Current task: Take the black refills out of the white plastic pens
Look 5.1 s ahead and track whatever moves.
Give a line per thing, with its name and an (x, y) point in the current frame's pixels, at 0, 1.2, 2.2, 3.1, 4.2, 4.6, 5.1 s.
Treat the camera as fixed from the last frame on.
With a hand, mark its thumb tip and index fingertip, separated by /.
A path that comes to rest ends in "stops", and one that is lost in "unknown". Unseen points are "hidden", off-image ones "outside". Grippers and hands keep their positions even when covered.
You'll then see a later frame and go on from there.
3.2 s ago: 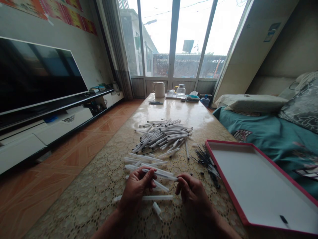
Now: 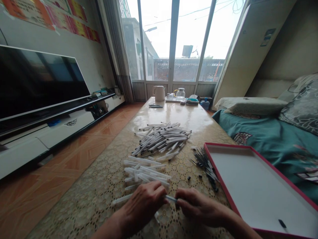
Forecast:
white plastic pen: (170, 198) (181, 171) (156, 181) stops
left hand: (166, 200)/(163, 201) (151, 171)/(153, 166) (151, 178)/(152, 177) stops
right hand: (177, 201)/(181, 213) (185, 175)/(185, 180) (178, 180)/(177, 194) (177, 183)/(179, 193) (177, 183)/(177, 195) (177, 184)/(176, 193) (175, 186)/(174, 188)

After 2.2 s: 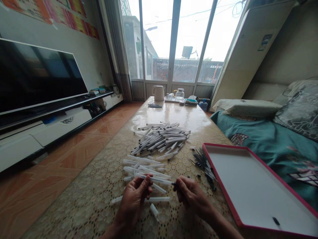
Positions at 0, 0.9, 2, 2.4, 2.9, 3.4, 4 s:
right hand: (177, 179)/(176, 193) (177, 182)/(178, 192) (177, 182)/(177, 194) (177, 183)/(176, 192) (175, 184)/(174, 187) (177, 183)/(176, 193) (178, 183)/(179, 189)

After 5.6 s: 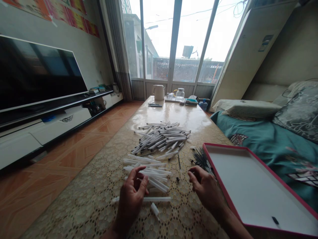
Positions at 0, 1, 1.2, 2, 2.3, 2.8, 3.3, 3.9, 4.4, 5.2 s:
white plastic pen: hidden (184, 154) (190, 154) (168, 194) (167, 199) (166, 193) (169, 198) (172, 204) (170, 204) (188, 174)
left hand: (149, 176)/(146, 168) (151, 179)/(150, 172) (151, 179)/(151, 174) (163, 196)/(167, 190) (164, 199)/(163, 202) (160, 189)/(155, 204) (161, 188)/(153, 206) (167, 201)/(160, 211) (164, 195)/(156, 210) (139, 168)/(136, 184)
right hand: (190, 173)/(189, 176) (184, 145)/(181, 146) (190, 146)/(190, 146) (173, 199)/(176, 208) (171, 202)/(175, 217) (172, 196)/(177, 202) (176, 203)/(184, 212) (180, 203)/(186, 224) (173, 208)/(181, 225) (195, 180)/(199, 187)

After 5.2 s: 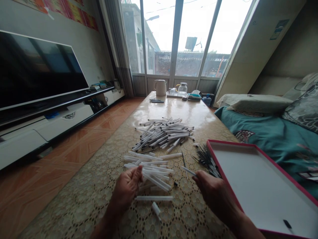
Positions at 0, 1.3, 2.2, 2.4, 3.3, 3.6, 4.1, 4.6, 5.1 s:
white plastic pen: (191, 173) (163, 181) (162, 180) (162, 180) (162, 180) (162, 181) (162, 180) (162, 180) (156, 181)
left hand: (138, 166)/(136, 183) (158, 181)/(158, 178) (157, 180)/(158, 178) (158, 181)/(158, 178) (158, 180)/(158, 178) (158, 181)/(159, 179) (157, 180)/(158, 178) (157, 180)/(157, 177) (152, 178)/(151, 174)
right hand: (198, 179)/(202, 186) (184, 184)/(185, 199) (184, 183)/(183, 196) (181, 186)/(180, 190) (183, 185)/(181, 194) (184, 185)/(182, 196) (182, 185)/(182, 196) (183, 188)/(184, 193) (213, 163)/(216, 159)

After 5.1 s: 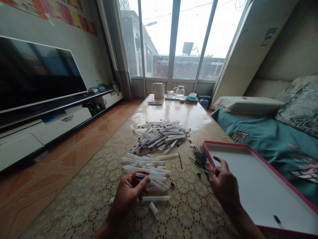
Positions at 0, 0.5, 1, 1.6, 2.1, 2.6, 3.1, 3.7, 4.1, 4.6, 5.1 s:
white plastic pen: hidden hidden hidden hidden hidden hidden (169, 144) (169, 144) (168, 148) (171, 140) (164, 198)
small black pen piece: (277, 220) (273, 211) (270, 206) (201, 164) hidden hidden hidden hidden hidden hidden hidden
left hand: (150, 178)/(150, 175) (142, 173)/(138, 163) (143, 175)/(141, 166) (147, 179)/(149, 174) (147, 180)/(150, 175) (147, 181)/(150, 175) (146, 180)/(149, 175) (142, 178)/(146, 174) (143, 180)/(147, 175) (145, 180)/(149, 177) (165, 198)/(164, 199)
right hand: (209, 164)/(212, 159) (210, 176)/(211, 179) (269, 210)/(271, 210) (202, 168)/(201, 166) (193, 147)/(191, 146) (190, 143)/(190, 142) (189, 138)/(191, 138) (150, 156)/(149, 155) (175, 146)/(169, 145) (174, 143)/(170, 140) (167, 201)/(171, 202)

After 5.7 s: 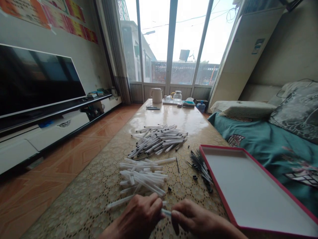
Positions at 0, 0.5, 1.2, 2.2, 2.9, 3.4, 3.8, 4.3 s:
white plastic pen: (166, 212) (192, 182) (161, 191) (151, 182) stops
left hand: (161, 213)/(159, 218) (141, 186)/(139, 204) (163, 195)/(163, 190) (146, 179)/(143, 180) (149, 182)/(149, 183) stops
right hand: (170, 216)/(179, 235) (193, 187)/(198, 195) (165, 199)/(169, 207) (182, 175)/(181, 184) (170, 191)/(173, 199) (171, 188)/(171, 194) (171, 188)/(171, 190) (173, 187)/(173, 198)

